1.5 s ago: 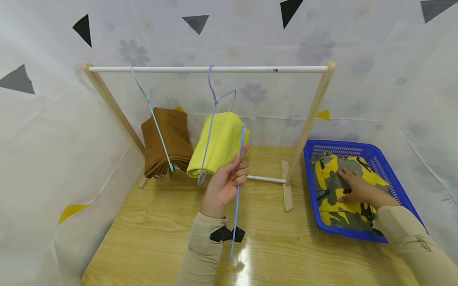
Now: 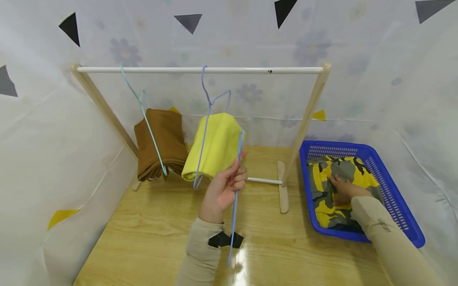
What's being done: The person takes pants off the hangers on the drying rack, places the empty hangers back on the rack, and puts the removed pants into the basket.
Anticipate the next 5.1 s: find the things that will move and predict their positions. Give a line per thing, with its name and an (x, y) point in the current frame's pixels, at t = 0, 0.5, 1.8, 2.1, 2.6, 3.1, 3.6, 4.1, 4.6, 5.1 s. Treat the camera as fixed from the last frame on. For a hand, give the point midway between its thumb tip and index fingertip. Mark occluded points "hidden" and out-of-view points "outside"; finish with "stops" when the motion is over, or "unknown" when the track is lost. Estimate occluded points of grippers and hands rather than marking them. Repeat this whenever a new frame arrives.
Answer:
right hand: (333, 192) (333, 192) (334, 185) (332, 179) (326, 167) (323, 153) (323, 137) (327, 117) (331, 94) (327, 77)

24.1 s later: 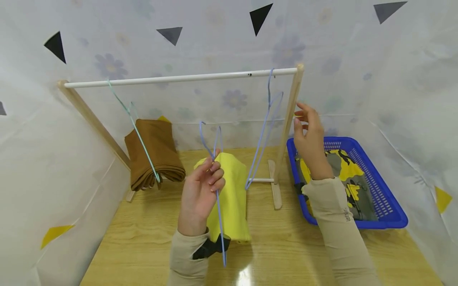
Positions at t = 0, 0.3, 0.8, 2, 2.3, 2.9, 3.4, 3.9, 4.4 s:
lavender-blue wire hanger: (217, 187) (217, 187) (217, 188) (216, 189) (216, 189) (212, 191) (211, 190) (209, 190) (206, 193)
left hand: (215, 155) (215, 155) (215, 156) (214, 156) (214, 156) (210, 156) (207, 156) (205, 156) (203, 158)
right hand: (298, 112) (296, 123) (285, 149) (253, 183) (246, 189) (237, 192) (238, 190) (245, 189) (250, 185)

